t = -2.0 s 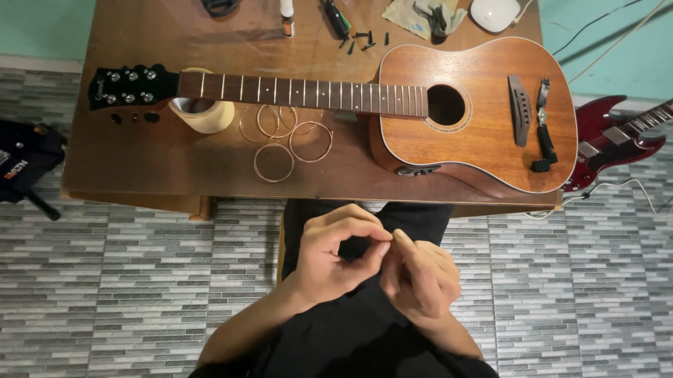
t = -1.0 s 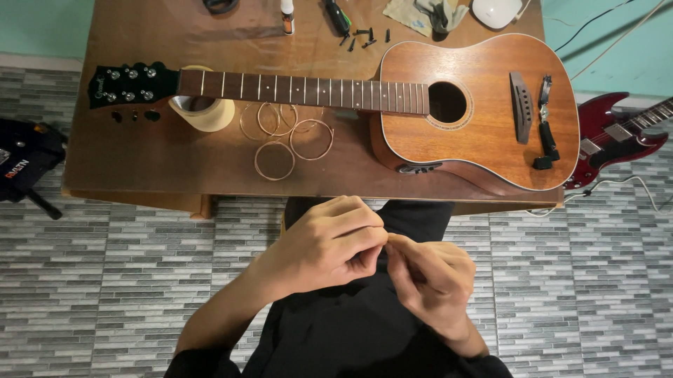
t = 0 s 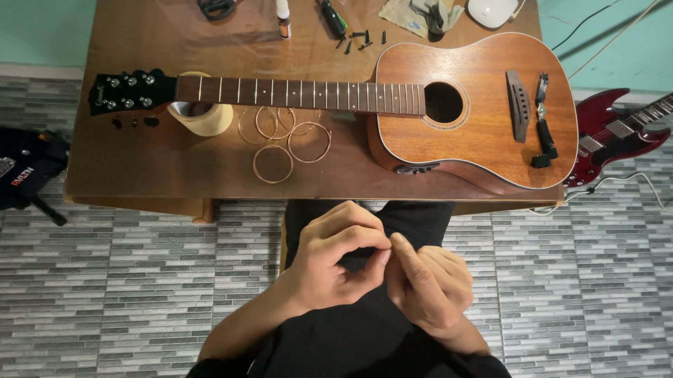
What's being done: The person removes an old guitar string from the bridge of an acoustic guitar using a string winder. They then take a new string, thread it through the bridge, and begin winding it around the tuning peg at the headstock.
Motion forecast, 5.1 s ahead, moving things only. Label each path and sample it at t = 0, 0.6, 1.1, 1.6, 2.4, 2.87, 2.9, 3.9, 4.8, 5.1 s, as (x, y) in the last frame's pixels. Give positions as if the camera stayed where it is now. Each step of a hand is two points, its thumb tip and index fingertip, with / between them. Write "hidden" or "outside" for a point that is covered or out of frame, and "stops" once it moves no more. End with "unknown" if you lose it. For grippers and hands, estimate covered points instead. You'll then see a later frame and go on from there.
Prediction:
short thin piece of guitar string: (386, 246) (388, 241) (384, 236) (386, 243) (376, 246) (377, 240) (378, 238) (384, 224) (395, 236) (398, 226)
left hand: (390, 245)/(386, 247) (378, 245)/(371, 248) (376, 236)/(360, 248) (373, 240)/(362, 256) (361, 242)/(348, 253) (363, 244)/(351, 256) (363, 243)/(352, 255) (381, 242)/(378, 231) (390, 228)/(390, 219) (393, 220)/(393, 219)
right hand: (400, 242)/(397, 235) (397, 246)/(399, 239) (395, 233)/(398, 233) (393, 239)/(384, 238) (391, 249)/(382, 243) (389, 244)/(382, 232) (387, 243)/(382, 231) (389, 223)/(386, 224) (393, 228)/(402, 223) (402, 223)/(403, 214)

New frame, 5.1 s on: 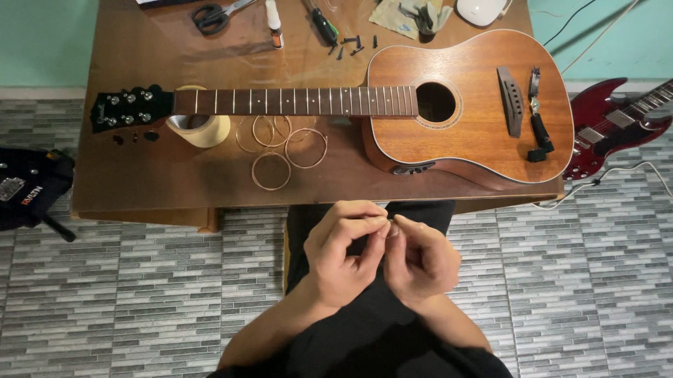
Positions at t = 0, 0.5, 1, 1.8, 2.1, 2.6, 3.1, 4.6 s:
short thin piece of guitar string: (391, 227) (384, 224) (388, 223) (389, 233) (389, 242) (398, 230) (403, 230) (394, 243)
left hand: (385, 220)/(385, 219) (379, 225)/(375, 229) (376, 233)/(371, 235) (376, 236)/(363, 239) (377, 241)/(360, 246) (379, 235)/(372, 239) (401, 234)/(392, 215) (381, 239)/(365, 242)
right hand: (397, 224)/(397, 215) (389, 225)/(392, 226) (399, 228)/(403, 225) (398, 237)/(396, 236) (400, 246)/(397, 241) (404, 236)/(412, 224) (403, 232)/(403, 229) (404, 247)/(408, 243)

